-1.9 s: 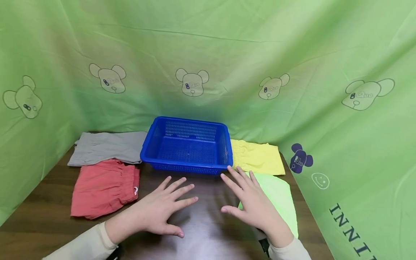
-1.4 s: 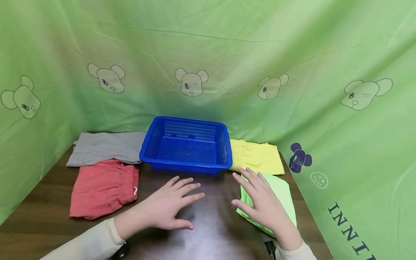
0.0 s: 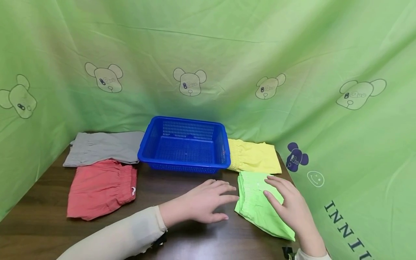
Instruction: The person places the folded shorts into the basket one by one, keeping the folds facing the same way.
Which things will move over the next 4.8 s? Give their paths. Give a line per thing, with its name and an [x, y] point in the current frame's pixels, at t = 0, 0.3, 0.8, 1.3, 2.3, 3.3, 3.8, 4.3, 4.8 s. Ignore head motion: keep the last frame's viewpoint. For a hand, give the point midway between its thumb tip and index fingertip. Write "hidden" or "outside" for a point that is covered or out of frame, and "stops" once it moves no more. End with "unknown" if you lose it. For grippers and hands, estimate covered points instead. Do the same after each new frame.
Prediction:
neon green folded shorts: [263, 205] [263, 205] [263, 205] [263, 205] [267, 204] [265, 204] [264, 204] [259, 205] [254, 206]
left hand: [238, 210] [246, 209] [258, 207] [267, 208] [263, 208] [260, 211] [258, 212] [254, 212] [247, 212]
right hand: [270, 188] [277, 186] [285, 185] [286, 189] [281, 198] [277, 206] [276, 207] [271, 208] [267, 208]

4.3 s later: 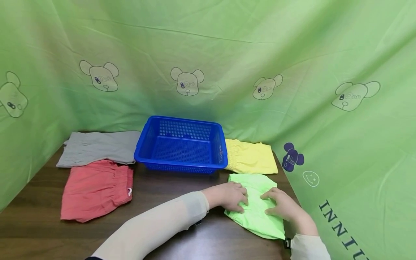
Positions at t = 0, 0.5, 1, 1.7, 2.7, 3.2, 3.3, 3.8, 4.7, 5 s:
neon green folded shorts: [256, 205] [252, 206] [246, 207] [239, 207] [225, 207] [219, 206] [217, 206] [211, 206] [200, 205] [197, 205]
left hand: [251, 212] [244, 212] [238, 212] [231, 212] [217, 213] [211, 213] [209, 213] [203, 213] [193, 212] [191, 213]
right hand: [268, 208] [264, 208] [258, 208] [252, 208] [240, 207] [234, 206] [232, 206] [227, 206] [216, 205] [213, 206]

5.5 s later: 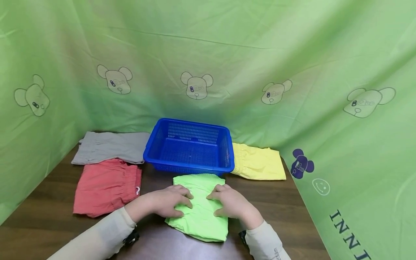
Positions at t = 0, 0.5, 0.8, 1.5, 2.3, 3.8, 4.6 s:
left hand: [192, 214] [188, 213] [188, 213] [187, 210] [188, 194] [175, 196] [176, 193]
right hand: [215, 208] [212, 209] [212, 209] [209, 207] [212, 199] [223, 201] [220, 200]

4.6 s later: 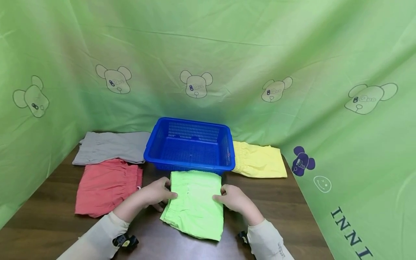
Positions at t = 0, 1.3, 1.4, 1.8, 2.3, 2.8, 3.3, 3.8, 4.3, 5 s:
neon green folded shorts: [194, 204] [196, 205] [196, 205] [195, 204] [193, 204] [192, 205] [193, 203] [189, 205] [189, 202] [191, 194]
left hand: [177, 193] [186, 193] [186, 193] [185, 192] [185, 189] [184, 189] [184, 185] [180, 184] [178, 180] [179, 174]
right hand: [221, 199] [217, 194] [217, 194] [216, 192] [215, 191] [215, 194] [216, 192] [215, 191] [215, 186] [217, 177]

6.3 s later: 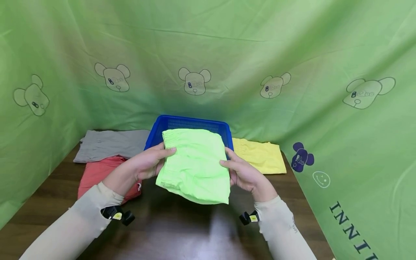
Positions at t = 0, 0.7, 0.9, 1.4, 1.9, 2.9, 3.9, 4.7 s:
neon green folded shorts: [194, 165] [196, 152] [195, 147] [195, 139] [194, 136] [192, 137] [190, 140] [191, 142]
left hand: [181, 145] [186, 134] [187, 131] [187, 125] [186, 123] [180, 124] [176, 129] [178, 133]
right hand: [224, 153] [222, 142] [220, 138] [220, 132] [217, 130] [212, 131] [210, 136] [210, 139]

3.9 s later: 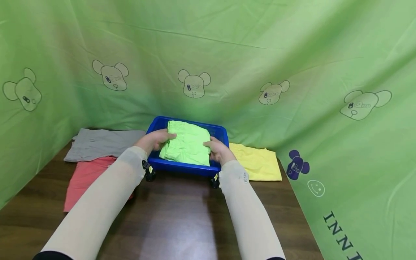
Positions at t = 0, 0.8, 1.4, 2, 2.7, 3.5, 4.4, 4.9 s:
left hand: [174, 131] [175, 135] [175, 137] [177, 138] [174, 139] [174, 136] [175, 146] [181, 148]
right hand: [208, 140] [207, 143] [207, 144] [209, 146] [210, 149] [206, 152] [206, 155] [204, 157]

